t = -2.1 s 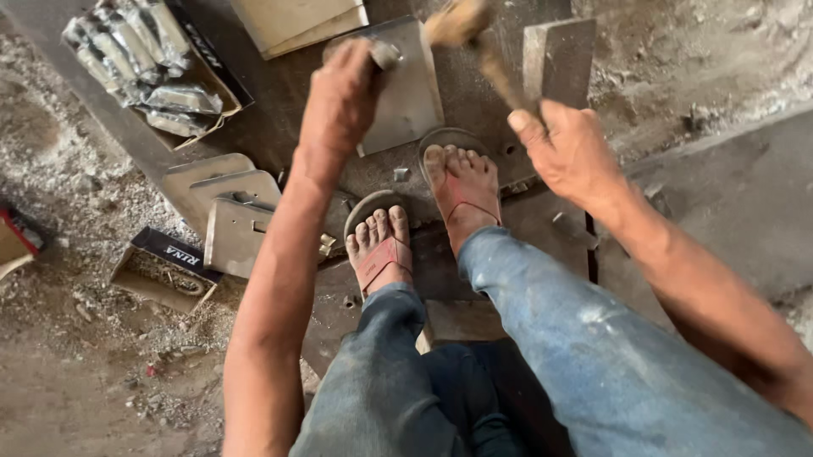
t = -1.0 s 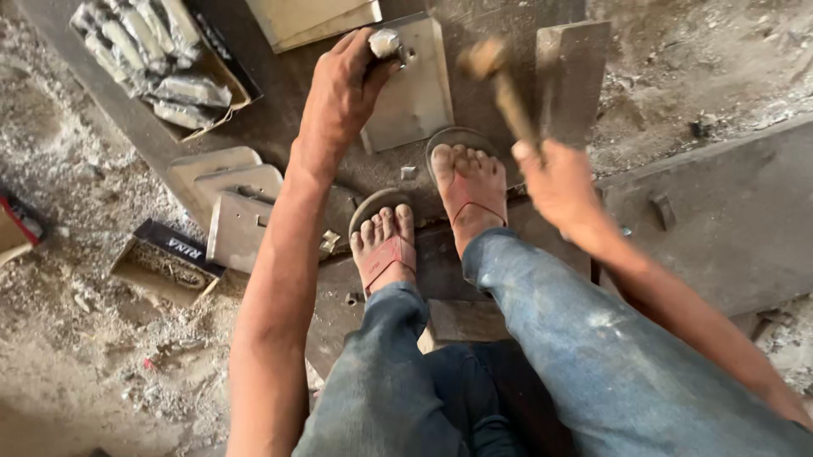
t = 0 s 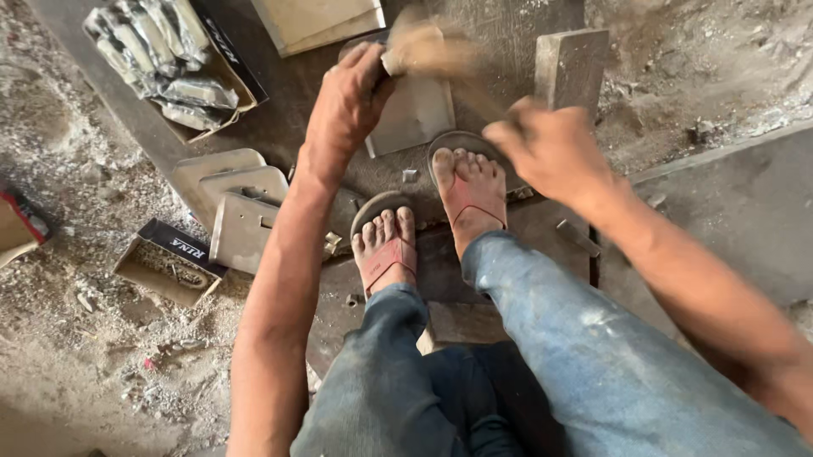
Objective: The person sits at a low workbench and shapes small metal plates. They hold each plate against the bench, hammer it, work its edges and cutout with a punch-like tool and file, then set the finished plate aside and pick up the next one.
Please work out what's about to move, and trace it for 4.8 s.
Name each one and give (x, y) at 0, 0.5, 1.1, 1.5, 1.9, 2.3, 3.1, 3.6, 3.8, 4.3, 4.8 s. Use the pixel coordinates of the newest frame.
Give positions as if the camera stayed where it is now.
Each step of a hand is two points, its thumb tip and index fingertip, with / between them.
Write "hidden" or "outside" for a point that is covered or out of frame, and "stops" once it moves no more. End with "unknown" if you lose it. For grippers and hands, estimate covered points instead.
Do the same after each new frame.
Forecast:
wooden-handled ball-peen hammer: (464, 86) (498, 98) (499, 132) (495, 123) (440, 107) (627, 35) (502, 97) (492, 120) (488, 120) (518, 90) (555, 69)
thick square steel chisel: (387, 63) (375, 46) (365, 74) (376, 70) (381, 66) (382, 64) (375, 58) (375, 62) (372, 64) (396, 58) (402, 62)
left hand: (396, 77)/(391, 53) (390, 60)/(382, 47) (378, 82)/(358, 62) (382, 79)/(366, 54) (385, 81)/(381, 46) (386, 75)/(371, 50) (383, 72)/(370, 45) (387, 72)/(372, 52) (386, 70)/(371, 52) (404, 70)/(389, 40) (408, 73)/(396, 43)
right hand: (498, 125)/(508, 137) (507, 144)/(531, 156) (502, 170)/(522, 189) (503, 167)/(523, 182) (476, 147)/(497, 152) (606, 99)/(561, 122) (506, 140)/(529, 158) (496, 165)/(519, 183) (494, 169)/(515, 183) (533, 153)/(525, 173) (544, 142)/(538, 159)

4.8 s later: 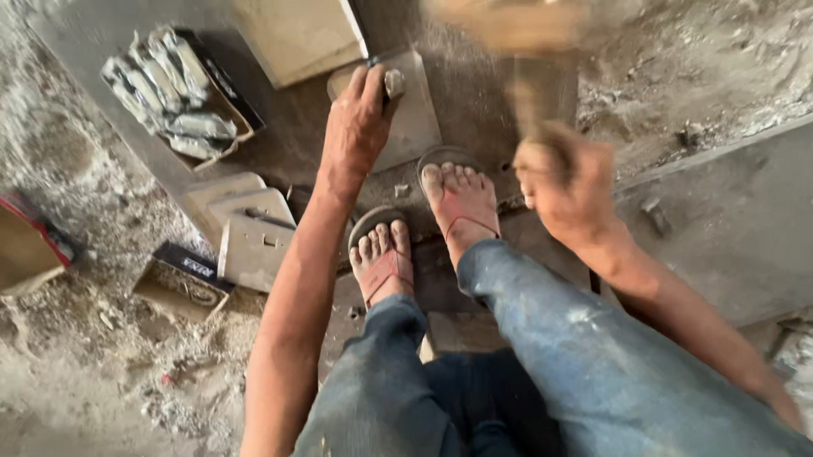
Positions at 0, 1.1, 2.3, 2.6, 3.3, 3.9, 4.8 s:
wooden-handled ball-peen hammer: (531, 83) (499, 123) (675, 62) (558, 145) (489, 98) (491, 93) (478, 98)
thick square steel chisel: (391, 84) (353, 76) (357, 74) (357, 76) (381, 88) (387, 86) hidden
left hand: (398, 94)/(384, 67) (359, 79)/(354, 65) (361, 71)/(354, 64) (364, 83)/(351, 68) (389, 98)/(379, 76) (400, 92)/(390, 68) (358, 114)/(334, 118)
right hand: (525, 152)/(523, 168) (506, 159)/(504, 193) (666, 98)/(625, 127) (482, 119)/(485, 132) (511, 155)/(507, 173) (515, 158)/(519, 164) (424, 91)/(430, 49)

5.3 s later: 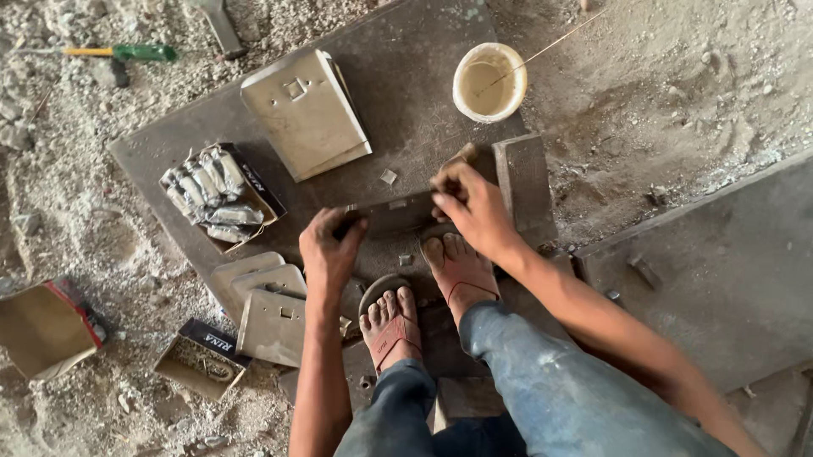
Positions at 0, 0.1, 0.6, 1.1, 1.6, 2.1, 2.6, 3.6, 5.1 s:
metal plate with square cutout: (396, 213) (386, 217) (328, 251) (287, 250) (302, 260) (322, 249) (372, 212) (380, 189) (378, 187)
thick square steel chisel: hidden hidden (282, 288) (262, 304) (272, 315) (291, 301) (340, 247) (322, 233) (326, 232)
rectangular steel block: (523, 184) (523, 184) (529, 182) (393, 230) (382, 211) (406, 177) (413, 225) (413, 225) hidden
left hand: (364, 220)/(353, 209) (353, 235)/(344, 227) (276, 260)/(280, 264) (239, 275)/(247, 282) (249, 288)/(256, 296) (272, 272)/(276, 282) (333, 212)/(344, 230) (334, 235)/(312, 224) (392, 214)/(384, 207)
right hand: (438, 200)/(441, 187) (474, 204)/(486, 179) (518, 200)/(553, 168) (422, 239)/(387, 208) (419, 218)/(384, 182) (404, 200)/(439, 144) (419, 226)/(422, 193) (427, 187)/(425, 177) (415, 189)/(413, 168)

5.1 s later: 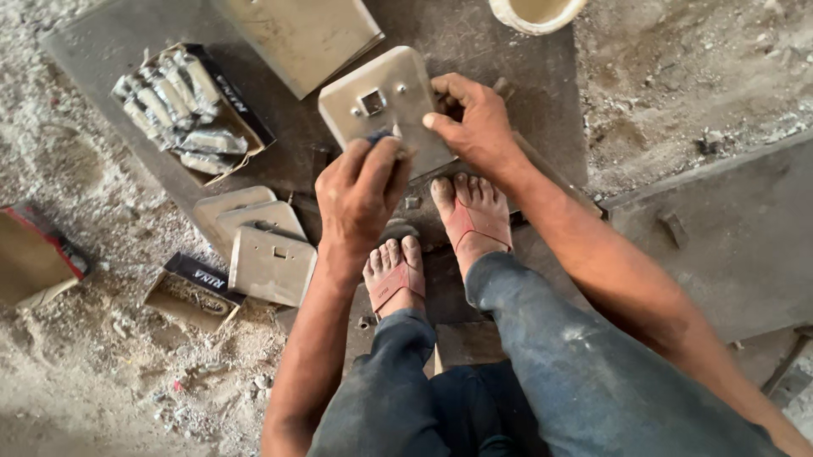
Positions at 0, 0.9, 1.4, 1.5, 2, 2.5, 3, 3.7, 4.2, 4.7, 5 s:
metal plate with square cutout: (385, 114) (410, 125) (409, 127) (408, 127) (411, 125) (414, 139) (398, 128) (407, 128) (419, 134) (418, 137) (422, 146)
round steel punch: (394, 149) (385, 97) (368, 97) (366, 98) (373, 95) (389, 89) (379, 45) (378, 78) (379, 140) (382, 115) (413, 51)
left hand: (402, 150)/(392, 142) (397, 95)/(390, 86) (383, 94)/(375, 84) (382, 93)/(374, 83) (385, 91)/(379, 84) (412, 93)/(404, 88) (388, 47)/(384, 56) (394, 78)/(385, 73) (391, 134)/(387, 122) (400, 109)/(390, 102) (427, 53)/(407, 49)
right hand: (427, 118)/(427, 92) (436, 113)/(439, 104) (427, 106)/(427, 98) (425, 108)/(426, 101) (428, 106)/(434, 105) (419, 124)/(428, 112) (410, 114)/(414, 97) (413, 118)/(437, 116) (434, 131)/(468, 125) (423, 117)/(456, 116) (424, 110)/(447, 119)

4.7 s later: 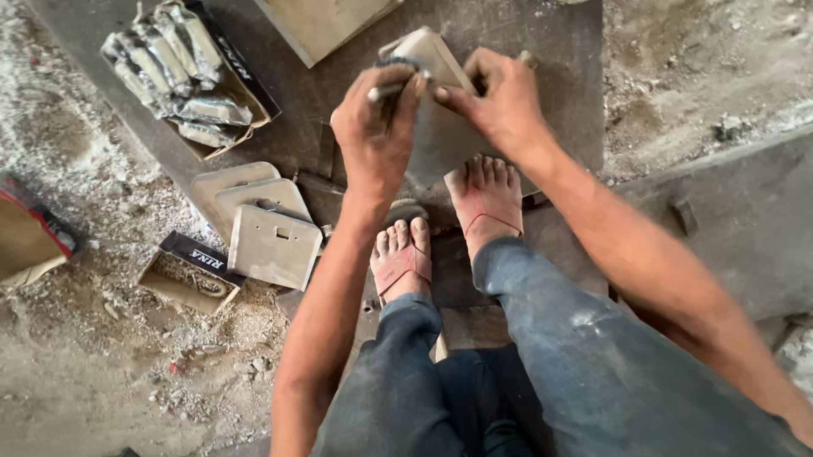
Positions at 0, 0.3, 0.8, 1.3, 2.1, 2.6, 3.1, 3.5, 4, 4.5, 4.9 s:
metal plate with square cutout: (429, 114) (434, 123) (433, 115) (415, 86) (424, 99) (427, 100) (426, 99) (407, 75) (428, 121) (412, 89) (422, 98)
round steel punch: (396, 88) (431, 18) (447, 21) (424, 38) (388, 64) (394, 69) (392, 52) (468, 97) (464, 8) (404, 38) (357, 61)
left hand: (416, 81)/(406, 73) (447, 21)/(426, 15) (459, 42)/(438, 34) (441, 115)/(457, 84) (400, 56)/(401, 51) (409, 60)/(404, 55) (413, 46)/(410, 51) (445, 96)/(451, 70) outside (427, 98)/(434, 73) (386, 54)/(381, 44)
right hand: (436, 92)/(470, 93) (436, 86)/(459, 96) (440, 86)/(453, 83) (433, 82)/(453, 77) (428, 88)/(455, 88) (428, 89)/(459, 89) (424, 88)/(457, 88) (436, 85)/(449, 77) (430, 80)/(452, 69) (437, 79)/(462, 83) (430, 85)/(464, 88)

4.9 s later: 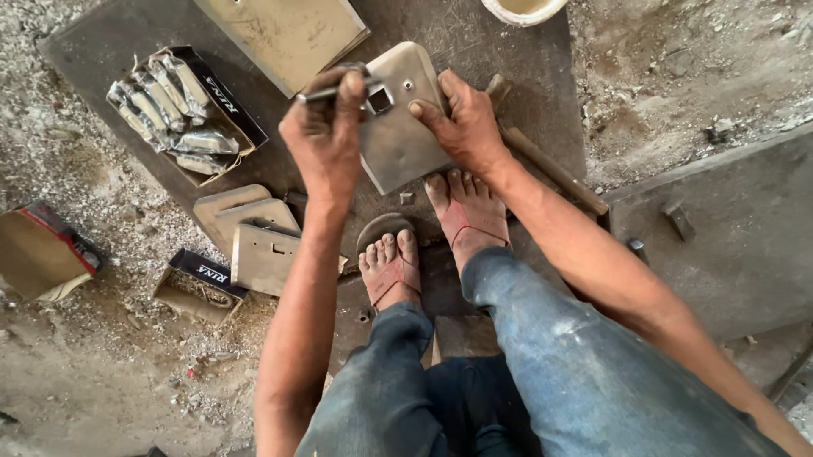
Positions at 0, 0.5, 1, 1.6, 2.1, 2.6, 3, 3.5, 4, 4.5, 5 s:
metal plate with square cutout: (399, 119) (394, 119) (433, 54) hidden hidden hidden (391, 66) (387, 126) stops
round steel punch: (333, 90) (331, 194) (400, 289) (446, 353) (463, 356) hidden hidden hidden hidden hidden hidden
thin round file: hidden hidden hidden hidden (446, 395) hidden hidden hidden (436, 187) (461, 208) (425, 177)
left hand: (358, 83)/(356, 72) (352, 186)/(341, 188) (377, 285)/(364, 287) (446, 346)/(443, 347) (460, 351)/(460, 348) (444, 364)/(460, 368) (361, 365)/(371, 367) (333, 365)/(319, 362) (420, 228)/(406, 223) (414, 212)/(413, 193) (391, 158)/(382, 148)
right hand: (412, 104)/(446, 104) (419, 104)/(446, 97) (444, 28)/(475, 30) (378, 178)/(397, 159) (391, 179)/(401, 159) (401, 109)/(407, 86) (451, 93)/(446, 75) (341, 202)/(319, 191) (453, 185)/(443, 176) (492, 229)/(489, 212) (448, 211)/(443, 203)

